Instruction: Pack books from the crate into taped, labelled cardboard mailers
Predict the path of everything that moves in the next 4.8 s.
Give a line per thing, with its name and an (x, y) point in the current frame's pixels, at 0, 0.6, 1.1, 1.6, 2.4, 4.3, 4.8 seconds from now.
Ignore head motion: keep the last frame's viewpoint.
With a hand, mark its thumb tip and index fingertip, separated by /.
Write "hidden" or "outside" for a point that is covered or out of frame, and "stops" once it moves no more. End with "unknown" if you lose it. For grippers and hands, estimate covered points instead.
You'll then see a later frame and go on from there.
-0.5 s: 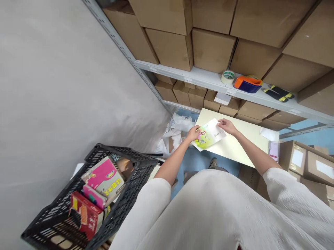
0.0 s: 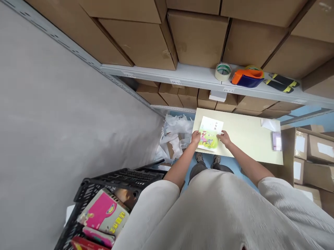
green and white illustrated booklet: (210, 133) (206, 129) (206, 128) (214, 128) (209, 128) (211, 125) (204, 122)
left hand: (201, 132)/(202, 131) (199, 134)/(199, 129) (201, 144)/(202, 135) (211, 136)/(211, 132) (201, 133)/(202, 129) (207, 144)/(211, 139) (197, 139)/(200, 134)
right hand: (216, 134)/(219, 131) (213, 132)/(216, 127) (211, 136)/(215, 133) (218, 134)/(220, 133) (213, 141)/(214, 137) (217, 139)/(218, 134) unknown

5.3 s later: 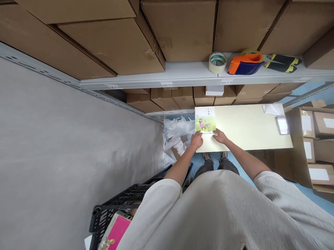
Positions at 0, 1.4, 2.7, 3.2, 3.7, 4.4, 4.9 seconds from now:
black and yellow utility knife: (280, 67) (274, 66) (270, 125) (273, 128) stops
orange and blue tape dispenser: (246, 63) (246, 63) (246, 63) (246, 63) (246, 63) (267, 93) (263, 126)
left hand: (201, 139)/(204, 133) (236, 138)/(237, 133) (242, 136)/(243, 132) (240, 134)/(240, 130) (232, 132)/(233, 128) (237, 131)/(239, 128) (241, 137)/(243, 134)
right hand: (213, 135)/(212, 132) (279, 68)/(278, 67) (271, 130)/(270, 129) (270, 95)/(265, 90) (251, 71)/(248, 57) (268, 104)/(267, 98) (260, 131)/(260, 130)

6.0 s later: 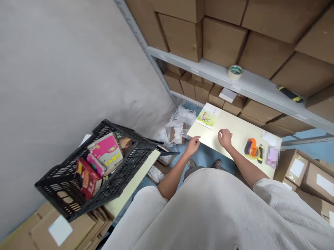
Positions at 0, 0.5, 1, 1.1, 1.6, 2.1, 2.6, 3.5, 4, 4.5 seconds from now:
thin white foam wrapping sheet: (177, 132) (177, 132) (177, 132) (177, 132) (177, 132) (177, 131) (171, 124) (208, 121) (213, 131) (219, 134)
left hand: (199, 141)/(201, 138) (174, 142)/(176, 138) (173, 137)/(174, 133) (173, 136)/(174, 133) (179, 135)/(178, 134) (179, 134)/(179, 133) (167, 125)/(165, 123) (203, 124)/(212, 121) (207, 120)/(213, 120) (211, 129)/(214, 127)
right hand: (219, 133)/(219, 133) (187, 130)/(187, 128) (181, 123)/(180, 124) (181, 124)/(181, 125) (185, 130)/(184, 130) (182, 130)/(181, 131) (173, 120)/(173, 119) (213, 118)/(219, 110) (228, 130)/(227, 132) (231, 133)/(230, 130)

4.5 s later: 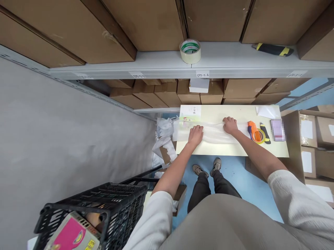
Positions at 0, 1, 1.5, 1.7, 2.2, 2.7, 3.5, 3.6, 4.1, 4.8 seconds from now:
green and white illustrated booklet: (190, 116) (190, 116) (190, 116) (190, 116) (190, 116) (190, 118) (179, 107) (180, 105) (207, 126) (210, 129)
thin white foam wrapping sheet: (213, 133) (201, 140) (199, 139) stops
left hand: (201, 132)/(203, 128) (198, 140)/(198, 131) (193, 142)/(190, 130) (190, 142)/(185, 130) (190, 140)/(184, 129) (193, 140)/(189, 130) (193, 140)/(189, 130) (193, 139)/(189, 130) (192, 129)/(188, 121) (208, 142)/(205, 130)
right hand: (225, 125)/(223, 121) (210, 138)/(209, 131) (214, 137)/(216, 128) (217, 137)/(220, 127) (211, 137)/(214, 128) (197, 124)/(200, 117) (190, 113)/(192, 110) (193, 111)/(195, 108) (214, 127)/(217, 126) (223, 133)/(223, 129)

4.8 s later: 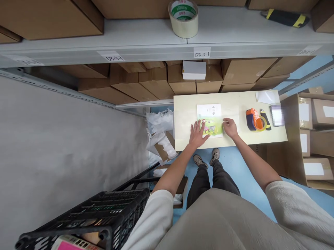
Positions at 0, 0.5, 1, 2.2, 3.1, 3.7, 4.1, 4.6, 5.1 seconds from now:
green and white illustrated booklet: (210, 120) (210, 120) (210, 120) (210, 120) (210, 120) (212, 121) (220, 119) (207, 116) (204, 118)
thin white foam wrapping sheet: (206, 124) (210, 124) (209, 124) (210, 122) (207, 123) (210, 123) (215, 121) (206, 119) (203, 120)
right hand: (224, 123)/(223, 119) (232, 125)/(237, 118) (225, 121)/(231, 118) (223, 114)/(222, 113) (220, 119)/(220, 113) (221, 120)/(223, 116) (222, 117)/(227, 113) (216, 119)/(218, 118) (216, 121)/(217, 118)

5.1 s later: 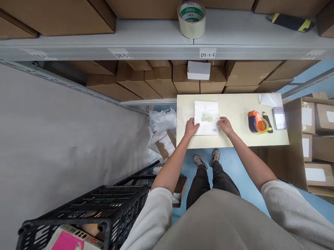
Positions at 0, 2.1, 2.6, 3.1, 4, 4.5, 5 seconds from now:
green and white illustrated booklet: (206, 118) (202, 119) (218, 116) stops
black and yellow utility knife: (267, 123) (267, 123) (267, 123) (267, 123) (265, 121) (282, 116) (236, 119)
thin white foam wrapping sheet: (205, 119) (202, 120) (218, 117) stops
left hand: (198, 125)/(196, 121) (194, 127)/(193, 121) (209, 125)/(208, 116) (210, 126)/(211, 117) (249, 130)/(251, 124) (238, 128)/(240, 122) (208, 132)/(209, 126)
right hand: (218, 122)/(219, 118) (216, 125)/(215, 123) (229, 124)/(230, 122) (229, 124)/(229, 121) (265, 129)/(265, 126) (279, 122)/(278, 117) (237, 121)/(237, 127)

